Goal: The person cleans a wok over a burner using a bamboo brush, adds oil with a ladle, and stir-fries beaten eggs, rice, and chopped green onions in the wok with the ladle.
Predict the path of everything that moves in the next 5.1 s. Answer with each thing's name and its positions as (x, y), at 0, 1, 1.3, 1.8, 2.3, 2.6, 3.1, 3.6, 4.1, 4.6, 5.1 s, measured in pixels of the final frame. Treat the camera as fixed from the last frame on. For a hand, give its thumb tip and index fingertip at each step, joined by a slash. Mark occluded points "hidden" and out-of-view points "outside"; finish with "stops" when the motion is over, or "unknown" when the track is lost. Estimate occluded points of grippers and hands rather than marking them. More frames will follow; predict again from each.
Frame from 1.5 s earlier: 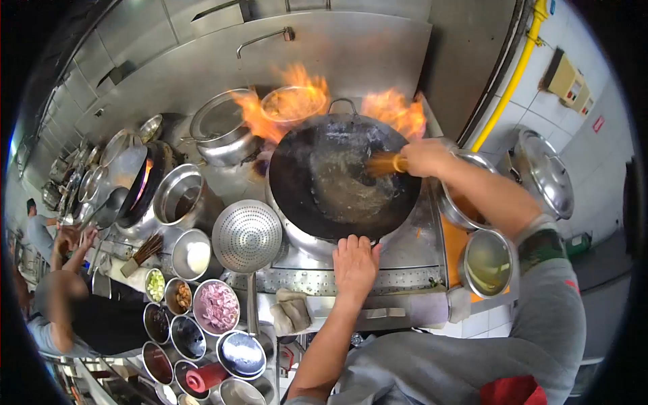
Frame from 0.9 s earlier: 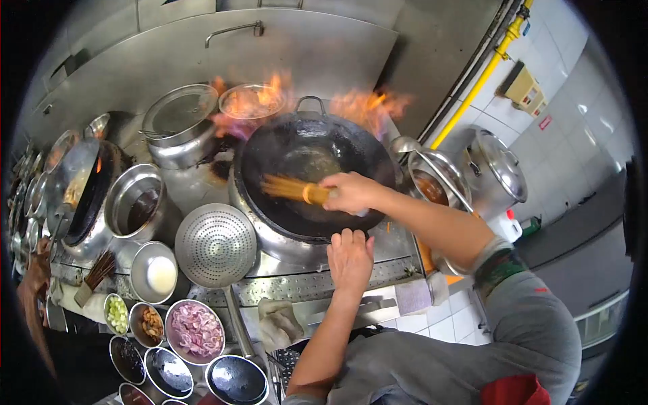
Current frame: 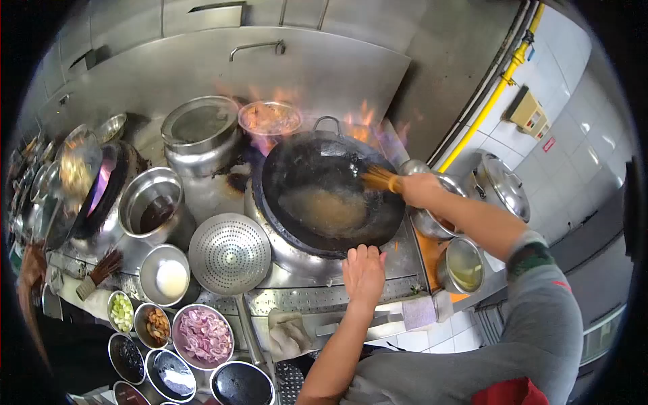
large black wok: (332, 192) (333, 193) (333, 192) (334, 192) (336, 191) (333, 193) (328, 164) (290, 137) (330, 201) stops
bamboo wok brush: (391, 182) (326, 168) (402, 188) (364, 169) (401, 159) (429, 141) (447, 255) (437, 268) (443, 282) (382, 291) (320, 289)
left hand: (384, 257)/(375, 257) (384, 255)/(376, 255) (386, 253)/(377, 254) (386, 253)/(377, 255) (391, 249)/(378, 254) (388, 257)/(376, 262) (376, 206)/(355, 210) (324, 125)/(303, 134) (375, 270)/(366, 272) (340, 281)/(331, 259) (285, 334)/(270, 330)
right hand: (402, 193)/(402, 191) (350, 189)/(349, 185) (416, 192)/(410, 189) (382, 182)/(374, 179) (417, 169)/(412, 163) (450, 159)/(446, 148) (467, 271)/(459, 264) (447, 271)/(444, 267) (452, 281)/(450, 280) (407, 297)/(399, 297) (363, 299)/(358, 297)

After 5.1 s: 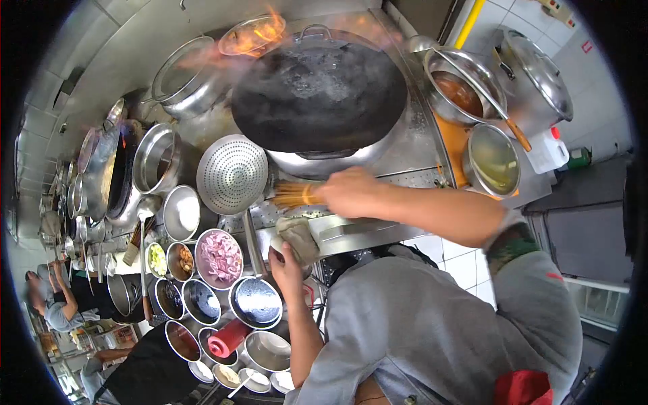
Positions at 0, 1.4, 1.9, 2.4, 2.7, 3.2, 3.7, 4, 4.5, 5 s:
bamboo wok brush: (304, 194) (460, 181) (451, 158) (434, 162) (425, 164) stops
long steel ladle with wooden handle: (478, 88) (478, 88) (478, 88) (425, 51) (386, 32) (317, 9) (238, 31) (203, 47) (199, 51) (307, 5)
left hand: (286, 245)/(276, 242) (314, 236)/(299, 225) (311, 232)/(284, 218) (370, 157)/(356, 155) (390, 148)/(375, 150) (363, 209)/(325, 181) (250, 310)/(225, 305) (233, 317)/(215, 312) (240, 312)/(222, 308) (292, 285)/(276, 278)
right hand: (349, 201)/(347, 199) (479, 186)/(477, 182) (464, 193)/(463, 176) (443, 188)/(443, 176) (454, 159)/(451, 152) (374, 26)/(358, 22) (211, 50)/(206, 48) (203, 68)/(203, 68) (183, 31)/(188, 30) outside

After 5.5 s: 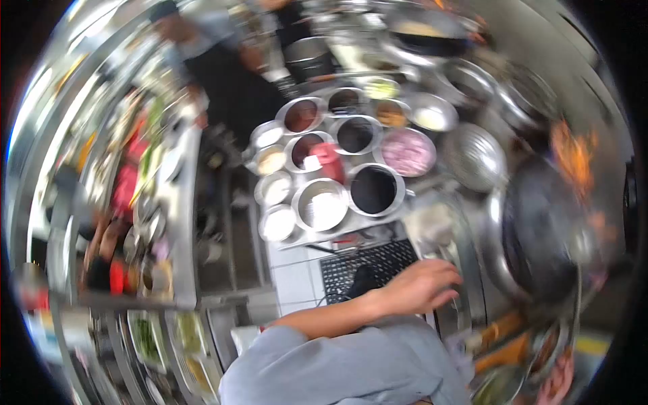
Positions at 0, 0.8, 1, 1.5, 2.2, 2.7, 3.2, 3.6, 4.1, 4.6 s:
bamboo wok brush: (494, 332) (494, 332) (494, 332) (521, 358) (556, 224) (561, 214) (573, 239) (562, 282) (572, 241) (555, 206)
long steel ladle with wooden handle: (578, 299) (554, 355) (558, 348) stops
left hand: (451, 297)/(457, 282) (371, 294)/(377, 285) (424, 306)/(435, 295) (526, 283)/(522, 275) (509, 278)/(522, 260) (463, 259)/(482, 243) (437, 230)/(449, 216) (428, 226)/(441, 216) (427, 216)/(436, 208) (487, 246)/(498, 239)
right hand: (563, 367)/(570, 354) (512, 399)/(530, 390) (494, 367)/(501, 367) (503, 384)/(506, 365) (565, 242)/(563, 238) (561, 235)/(563, 233) (570, 238)/(571, 238) (558, 285)/(561, 286) (564, 257)/(565, 259) (551, 229)/(557, 223)

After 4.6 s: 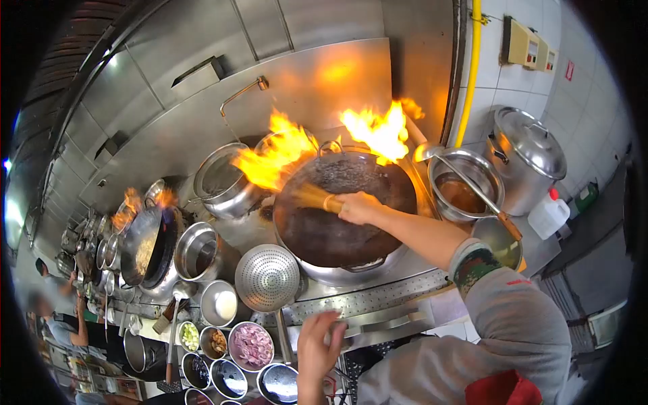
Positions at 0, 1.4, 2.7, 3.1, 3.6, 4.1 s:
large black wok: (345, 210) (323, 181) (345, 209) (342, 209) (342, 209) (346, 217)
bamboo wok brush: (325, 200) (512, 190) (369, 145) (358, 193) (392, 165) (448, 253)
left hand: (343, 328)/(338, 316) (314, 225)/(297, 240) (389, 266)/(378, 266) (367, 309)/(354, 297) (378, 287)/(367, 272) (382, 265)/(375, 267)
right hand: (345, 215)/(341, 202) (548, 217)/(541, 195) (377, 161)/(380, 146) (373, 204)/(370, 188) (395, 183)/(395, 171) (462, 280)/(463, 262)

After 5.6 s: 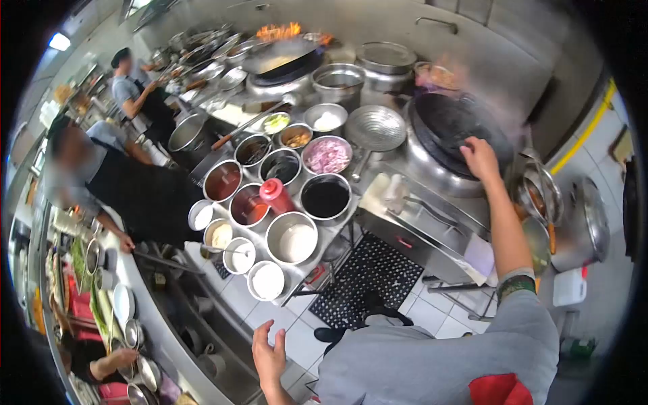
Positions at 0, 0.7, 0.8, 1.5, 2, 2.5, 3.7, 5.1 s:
steel bowl of white rice: hidden hidden hidden (140, 373) (150, 371) (170, 357) (197, 300) (201, 305)
small metal seasoning spoon: (233, 251) (233, 251) (233, 251) (233, 251) (216, 242) (241, 203) (222, 233) (251, 252)
left hand: (283, 334)/(272, 325) (333, 329)/(322, 323) (328, 328)/(317, 323) (178, 361)/(180, 360) (158, 378)/(161, 377) (185, 379)/(185, 377) (209, 326)/(209, 328) (208, 327)/(208, 332)
right hand: (463, 146)/(466, 145) (452, 158)/(459, 158) (453, 156)/(460, 150) (304, 285)/(302, 278) (209, 255)/(210, 237) (219, 217)/(222, 217) (219, 216)/(220, 218) (244, 252)/(248, 249)

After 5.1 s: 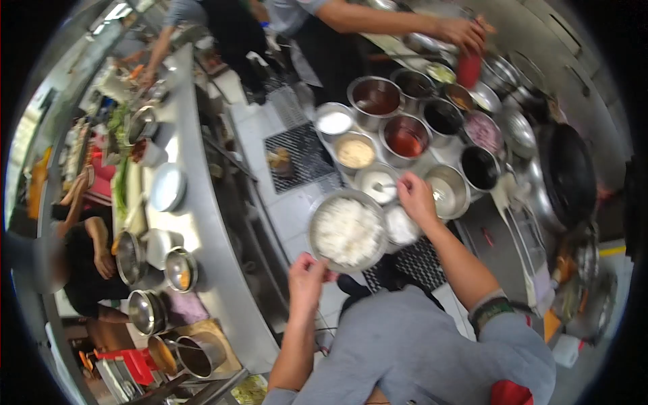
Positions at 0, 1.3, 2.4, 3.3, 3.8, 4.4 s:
large black wok: (570, 174) (570, 174) (569, 178) (560, 153) (559, 153) (568, 177)
steel bowl of white rice: (348, 231) (544, 154) (531, 141) stops
left hand: (323, 258)/(320, 265) (523, 157)/(521, 155) (571, 212)/(567, 206) (548, 155)/(547, 146) (547, 154)/(545, 144) (566, 215)/(564, 209)
right hand: (400, 184)/(403, 183) (539, 300)/(539, 295) (562, 267)/(561, 264) (558, 296)/(556, 294) (556, 297)/(555, 297) (561, 277)/(566, 276)

